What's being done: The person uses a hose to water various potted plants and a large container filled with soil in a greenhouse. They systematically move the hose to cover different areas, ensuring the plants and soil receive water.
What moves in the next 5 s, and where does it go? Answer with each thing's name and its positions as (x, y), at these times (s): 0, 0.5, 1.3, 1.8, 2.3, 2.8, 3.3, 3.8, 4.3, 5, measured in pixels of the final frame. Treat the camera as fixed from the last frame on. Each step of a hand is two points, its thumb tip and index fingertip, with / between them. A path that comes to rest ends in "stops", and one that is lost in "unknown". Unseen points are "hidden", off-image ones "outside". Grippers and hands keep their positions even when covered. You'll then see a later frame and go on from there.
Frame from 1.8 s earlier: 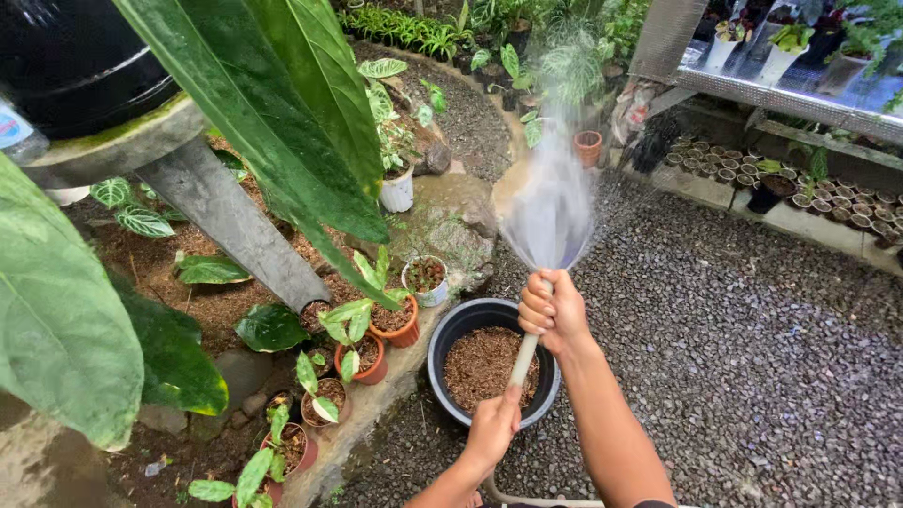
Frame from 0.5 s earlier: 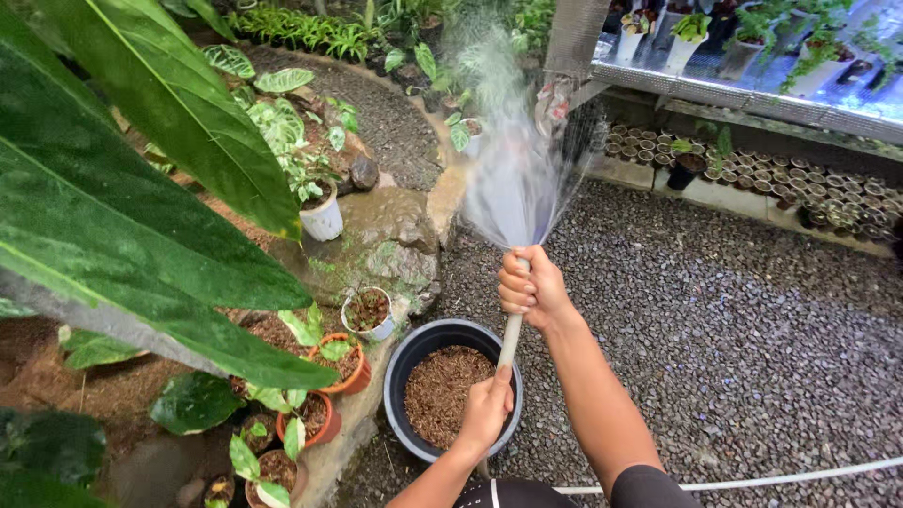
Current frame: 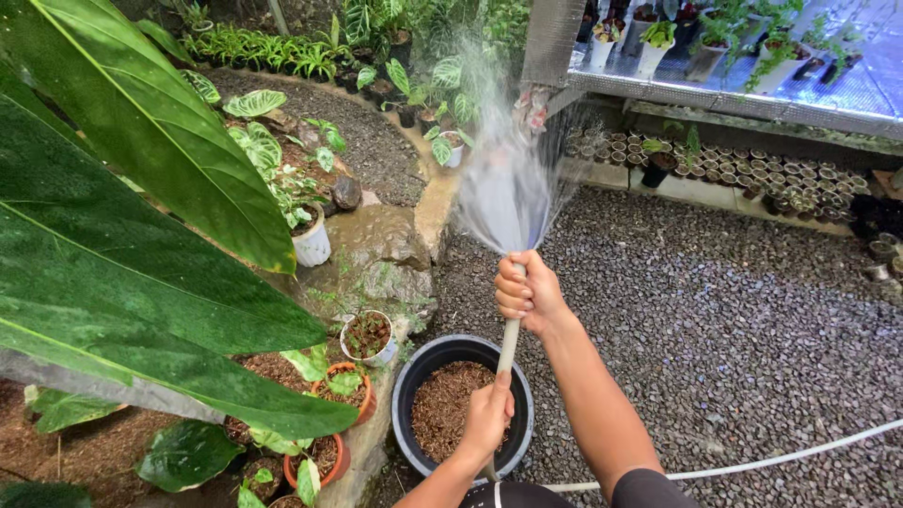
left hand: (500, 374)/(507, 412) (492, 374)/(500, 412) (497, 378)/(503, 417) (498, 378)/(502, 419) (496, 380)/(501, 420) (496, 381)/(501, 421) (496, 382)/(501, 421) (497, 381)/(501, 420) (494, 380)/(500, 419) (498, 389)/(502, 430)

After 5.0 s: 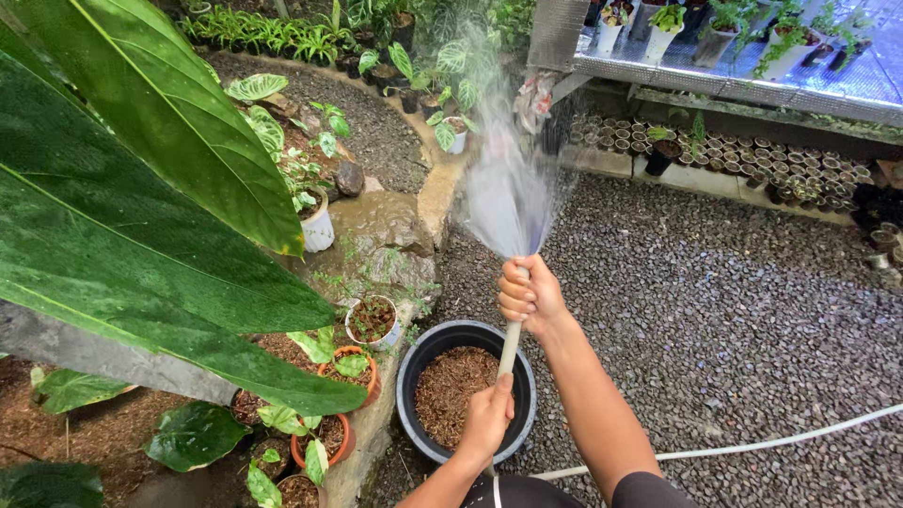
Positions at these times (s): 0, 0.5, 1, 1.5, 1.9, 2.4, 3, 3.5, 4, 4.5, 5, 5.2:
white garden hose: (509, 349) (514, 356) (513, 361) (514, 365) (491, 372) (449, 383) (437, 378) (423, 368) (416, 359) stops
left hand: (503, 375)/(507, 415) (508, 382)/(510, 421) (507, 385)/(510, 426) (507, 391)/(509, 431) (482, 400)/(488, 438) (443, 408)/(452, 443) (430, 402)/(441, 438) (417, 390)/(427, 428) (410, 381)/(421, 418) stops

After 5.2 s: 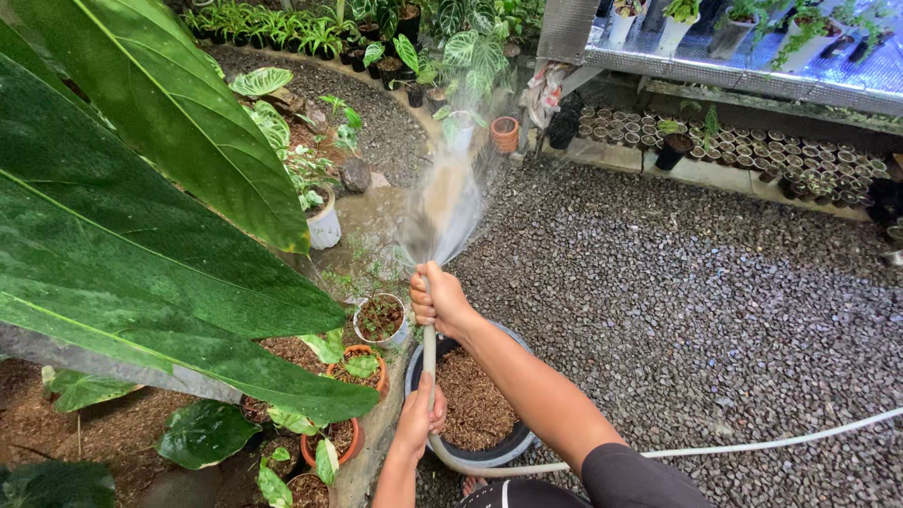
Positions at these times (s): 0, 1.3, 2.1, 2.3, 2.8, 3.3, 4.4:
white garden hose: (429, 353) (494, 346) (513, 349) stops
left hand: (423, 375)/(435, 411) (486, 370)/(488, 408) (507, 372)/(507, 411) stops
right hand: (418, 267)/(427, 287) (506, 263)/(516, 287) (524, 269)/(532, 292) stops

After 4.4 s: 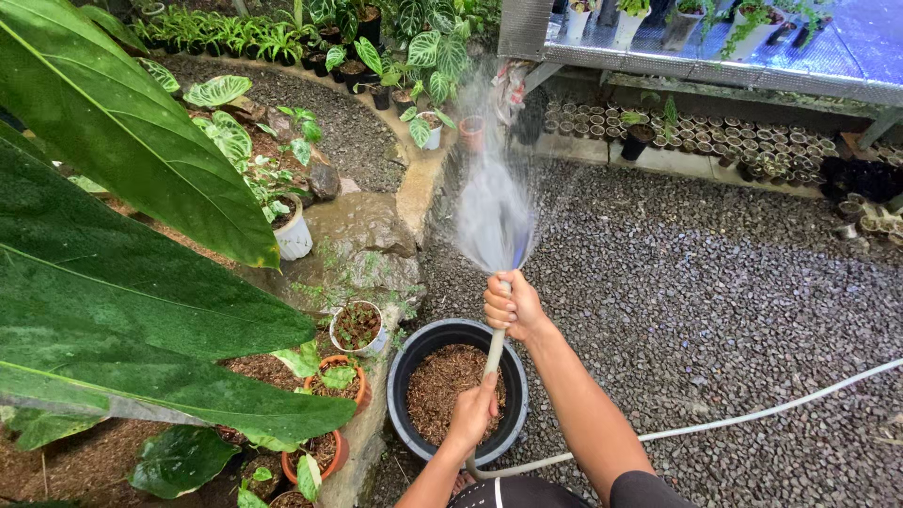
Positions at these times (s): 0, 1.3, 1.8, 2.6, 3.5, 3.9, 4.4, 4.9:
white garden hose: (495, 353) (495, 357) (507, 374) (524, 395) (519, 379) stops
left hand: (489, 375)/(490, 412) (489, 378)/(493, 415) (501, 398)/(509, 429) (498, 401)/(525, 424) (507, 409)/(519, 454) (518, 415)/(517, 401) (506, 406)/(516, 453) (504, 408)/(516, 453)
right hand: (500, 271)/(511, 295) (499, 275)/(510, 298) (501, 292)/(516, 314) (512, 301)/(530, 323) (498, 285)/(513, 304) (496, 285)/(512, 305) (490, 282)/(505, 302) (488, 286)/(505, 305)

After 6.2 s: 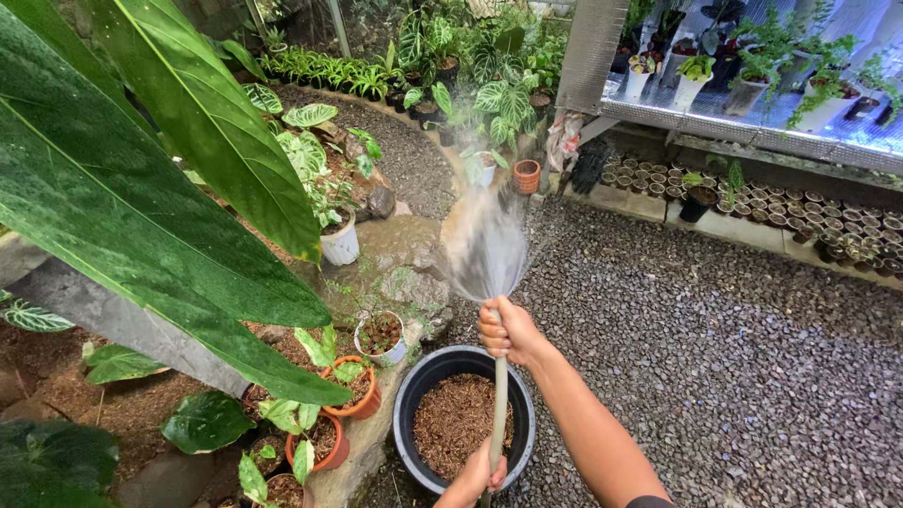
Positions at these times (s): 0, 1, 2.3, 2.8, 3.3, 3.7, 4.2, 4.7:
white garden hose: (501, 401) (499, 400) (495, 405) (499, 407) (503, 406) (509, 406) (514, 410) (517, 423)
left hand: (490, 430)/(493, 473) (488, 433)/(493, 473) (487, 435)/(491, 478) (490, 437)/(493, 481) (492, 438)/(494, 482) (494, 439)/(494, 483) (503, 440)/(506, 480) (509, 452)/(510, 490)
right hand: (487, 301)/(499, 321) (486, 302)/(497, 321) (475, 308)/(486, 326) (482, 310)/(494, 327) (488, 309)/(499, 327) (501, 306)/(512, 326) (507, 307)/(519, 328) (514, 318)/(523, 339)

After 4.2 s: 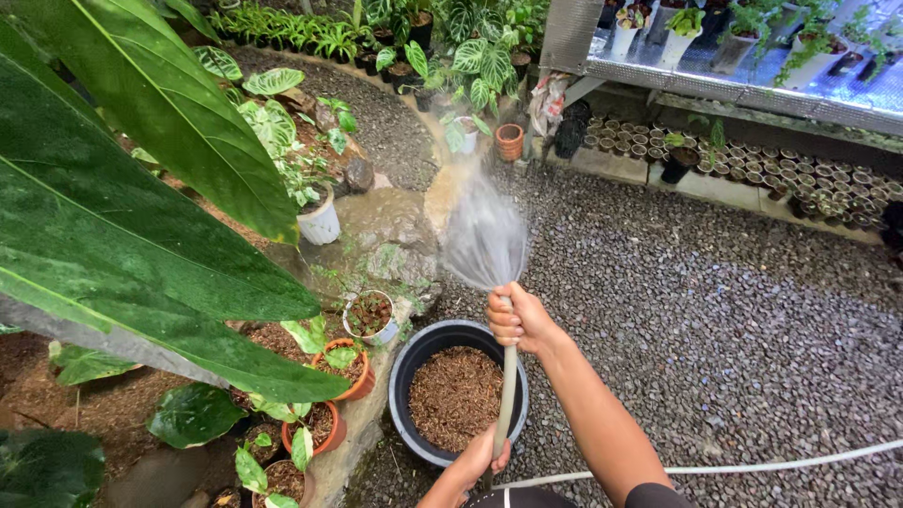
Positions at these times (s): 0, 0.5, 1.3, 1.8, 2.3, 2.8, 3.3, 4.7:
white garden hose: (508, 389) (511, 401) (582, 423) (629, 435) (652, 429) (660, 405) (611, 352) (584, 201)
left hand: (497, 417)/(502, 456) (503, 428)/(506, 465) (538, 449)/(533, 496) (557, 441)/(560, 486) (557, 434)/(558, 472) (567, 417)/(570, 453) (558, 399)/(573, 439) (569, 290)/(575, 300)
right hand: (497, 287)/(510, 309) (504, 298)/(515, 319) (625, 318)/(635, 344) (693, 320)/(703, 347) (726, 317)/(735, 343) (723, 288)/(735, 312) (609, 235)/(626, 252) (548, 86)/(567, 94)

